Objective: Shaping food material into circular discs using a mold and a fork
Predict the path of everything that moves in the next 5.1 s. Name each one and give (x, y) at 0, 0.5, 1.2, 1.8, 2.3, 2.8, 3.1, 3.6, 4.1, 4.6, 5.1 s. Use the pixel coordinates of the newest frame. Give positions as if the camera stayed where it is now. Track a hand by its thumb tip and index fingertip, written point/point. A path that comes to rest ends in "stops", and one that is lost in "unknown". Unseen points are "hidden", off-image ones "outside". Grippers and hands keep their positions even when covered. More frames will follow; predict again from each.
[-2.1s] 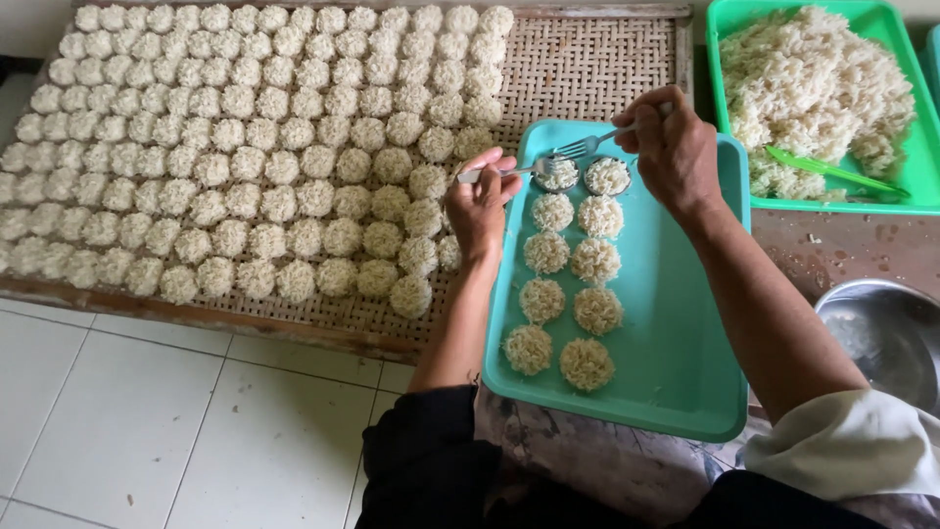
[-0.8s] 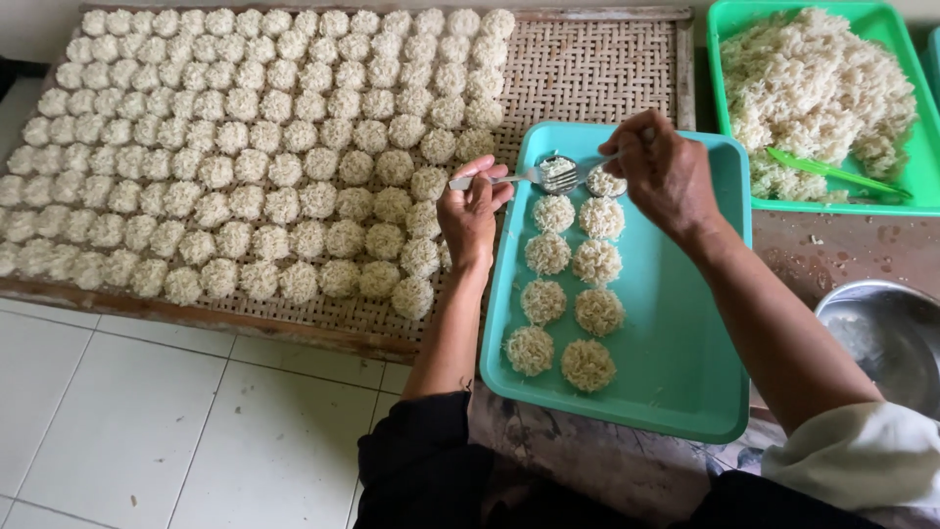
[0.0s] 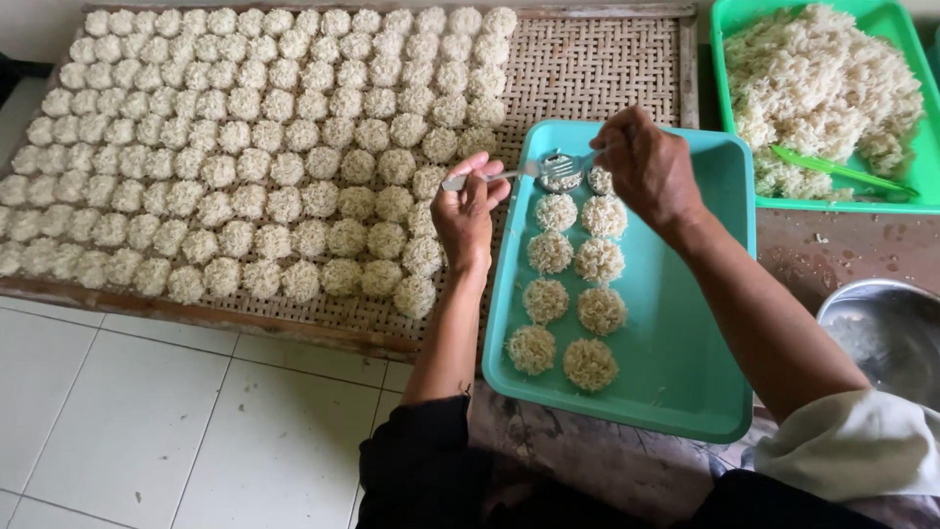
metal fork: (499, 176) (494, 171) (509, 176) (515, 179) (603, 213) (683, 255) (664, 244) (615, 221) (554, 199) (547, 204) (548, 212)
metal fork: (589, 156) (598, 144) (619, 152) (616, 139) (635, 218) (690, 263) (666, 247) (596, 221) (517, 192) (512, 202) (510, 212)
green plastic spatula: (842, 172) (842, 172) (842, 172) (842, 172) (842, 172) (842, 172) (842, 172) (842, 172) (842, 172) (836, 171) outside
left hand: (477, 171)/(485, 156) (472, 168)/(476, 152) (490, 172)/(494, 156) (496, 177)/(500, 162) (642, 219)/(645, 181) (681, 257)/(702, 252) (668, 244)/(682, 237) (602, 214)/(619, 204) (536, 192)/(540, 182) (529, 199)/(534, 192) (529, 209)/(532, 200)
right hand: (603, 136)/(613, 140) (631, 118)/(623, 128) (657, 122)/(645, 134) (635, 113)/(636, 121) (666, 217)/(649, 217) (933, 343)/(917, 329) (936, 337)/(923, 332) outside outside/(933, 204) (869, 188)/(866, 172) outside

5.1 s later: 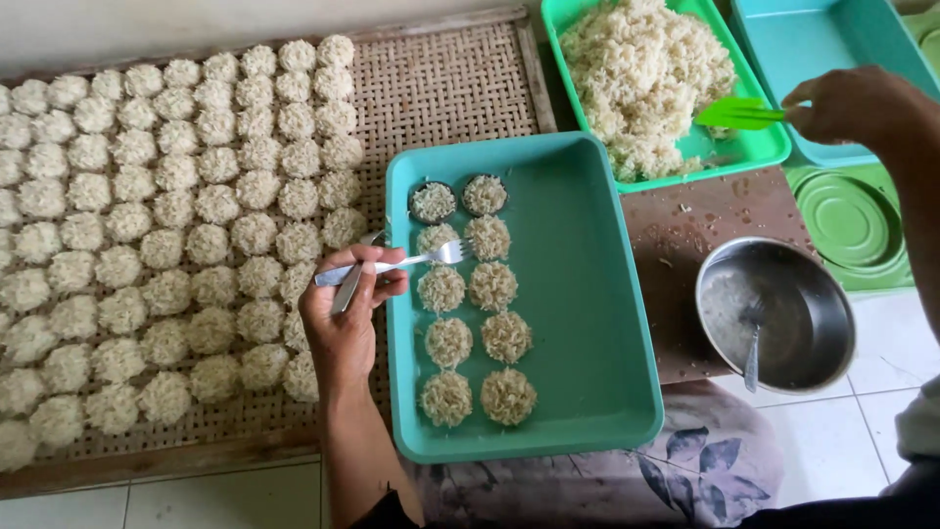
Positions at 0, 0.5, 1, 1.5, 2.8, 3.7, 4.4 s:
green plastic spatula: (758, 115) (735, 124) (718, 106) (717, 90) hidden hidden (667, 148)
right hand: (802, 116)/(797, 111) (747, 132)/(764, 154) (718, 112)/(722, 114) (718, 103)/(726, 88) (657, 91)/(662, 67) (652, 123)/(660, 93) (672, 114)/(677, 105)

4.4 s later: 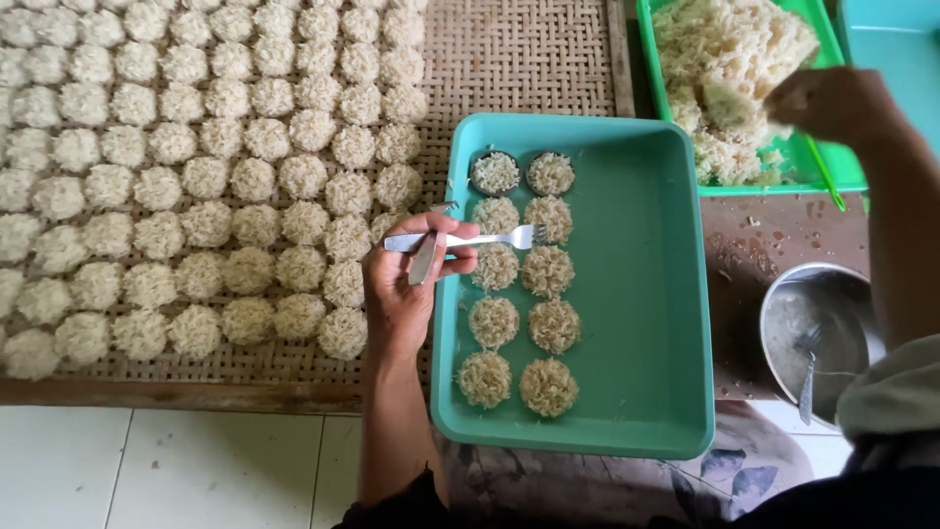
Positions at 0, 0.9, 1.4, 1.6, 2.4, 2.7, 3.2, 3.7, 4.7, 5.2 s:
metal fork: (467, 240) (418, 220) (416, 219) (416, 221) (431, 220) (439, 217) (439, 220) (439, 225) stops
metal fork: (427, 250) (373, 239) (364, 239) (366, 239) (376, 237) (387, 235) (392, 239) stops
clump of sticky rice: (773, 106) (618, 107) (481, 170) (483, 170) stops
clump of sticky rice: hidden hidden hidden hidden hidden hidden hidden (753, 86) (764, 99) (772, 86)
left hand: (445, 240)/(452, 228) (387, 226)/(391, 210) (376, 223)/(385, 214) (378, 221)/(387, 212) (396, 228)/(398, 210) (403, 225)/(406, 211) (410, 225)/(412, 212) stops
right hand: (769, 115)/(774, 106) (646, 103)/(619, 96) (508, 163)/(485, 159) (508, 162)/(503, 163) unknown

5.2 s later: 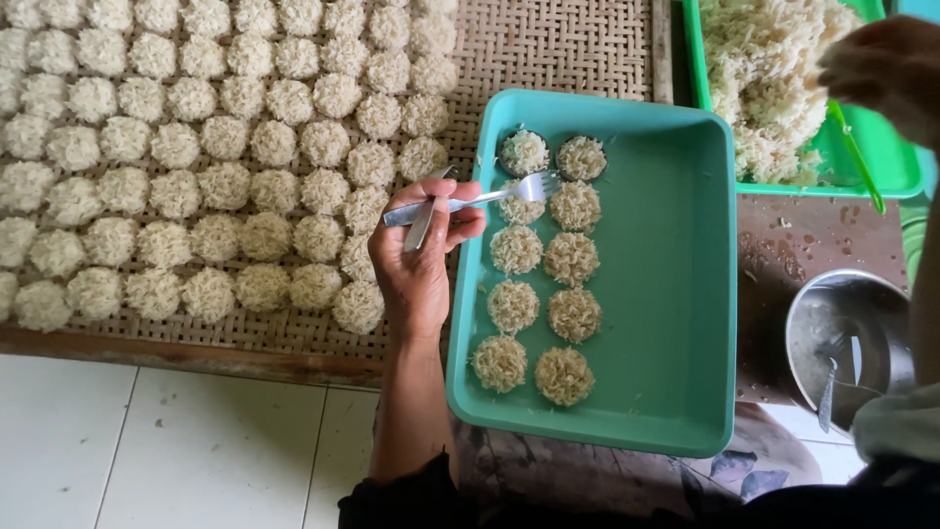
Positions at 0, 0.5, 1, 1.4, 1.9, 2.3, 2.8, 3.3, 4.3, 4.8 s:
metal fork: (470, 201) (464, 195) (458, 193) (468, 183) (467, 190) (509, 221) (551, 154) (555, 158) (552, 171) (534, 182)
metal fork: (425, 216) (414, 211) (412, 208) (418, 202) (419, 206) (528, 223) (715, 135) (689, 130) (688, 160) (673, 176)
clump of sticky rice: (818, 79) (579, 149) (584, 146) (584, 146) (584, 146) (584, 146) (584, 146) (584, 146) hidden hidden
left hand: (447, 203)/(448, 185) (435, 200)/(435, 182) (431, 195)/(433, 179) (433, 197)/(434, 177) (444, 195)/(449, 176) (552, 233)/(554, 197) (534, 153)/(544, 122) (538, 152)/(548, 133) (537, 162)/(551, 143) (514, 177)/(528, 159)
right hand: (832, 71)/(821, 73) (598, 135)/(579, 141) (841, 68)/(787, 19) (897, 59)/(893, 24) (751, 112)/(740, 104) (561, 278)/(541, 258) (796, 88)/(801, 80) (734, 98)/(729, 95) (725, 149)/(708, 144) (713, 166)/(695, 165)

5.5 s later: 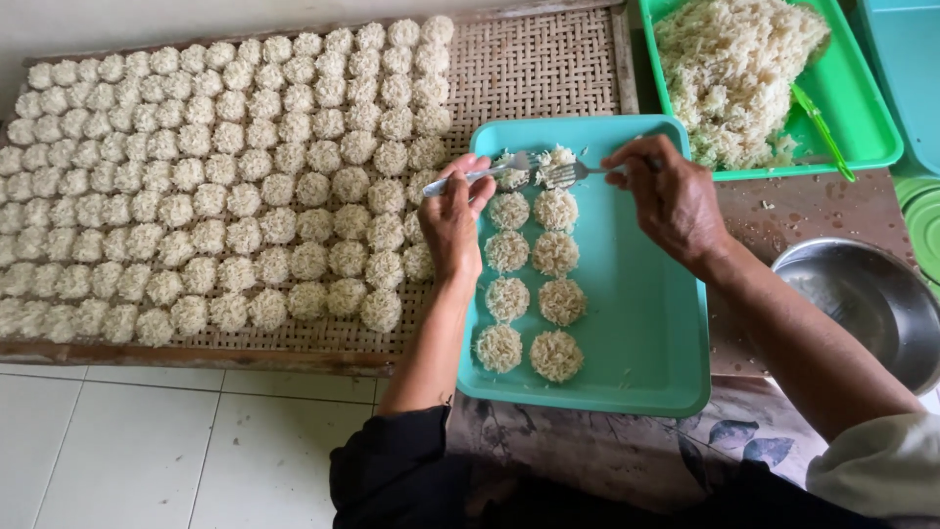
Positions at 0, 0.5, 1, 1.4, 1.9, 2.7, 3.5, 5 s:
metal fork: (479, 175) (469, 181) (469, 186) (470, 184) (470, 187) (477, 177) (499, 172) (497, 180)
metal fork: (596, 170) (578, 176) (574, 163) (577, 166) (578, 165) (578, 155) (606, 144) (600, 164)
left hand: (459, 173)/(472, 158) (445, 180)/(457, 165) (443, 185)/(457, 170) (444, 186)/(455, 171) (445, 187)/(458, 172) (458, 177)/(471, 162) (486, 166)/(497, 154) (484, 176)/(494, 162)
right hand: (629, 160)/(613, 159) (592, 169)/(584, 166) (589, 155)/(581, 158) (590, 155)/(582, 158) (593, 145)/(585, 150) (585, 140)/(580, 143) (631, 127)/(620, 131) (627, 151)/(615, 153)

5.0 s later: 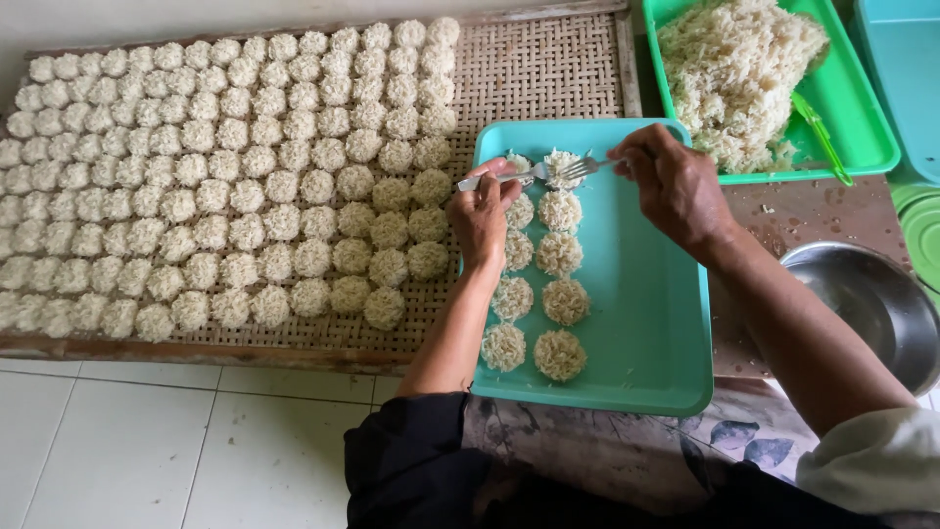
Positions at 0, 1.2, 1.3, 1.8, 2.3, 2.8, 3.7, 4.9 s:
metal fork: (504, 178) (492, 168) (492, 165) (507, 167) (498, 164) (489, 163) (528, 171) (454, 183)
metal fork: (607, 163) (598, 132) (598, 137) (591, 149) (593, 153) (593, 151) (618, 156) (558, 136)
left hand: (491, 174)/(501, 160) (476, 166)/(486, 151) (475, 167)/(487, 151) (495, 166)/(505, 152) (479, 161)/(490, 147) (470, 165)/(479, 149) (511, 167)/(521, 151) (438, 180)/(445, 166)
right hand: (633, 150)/(622, 152) (630, 98)/(625, 108) (626, 100)/(623, 114) (605, 131)/(604, 135) (606, 133)/(602, 140) (610, 129)/(604, 137) (634, 136)/(634, 142) (595, 110)/(590, 115)

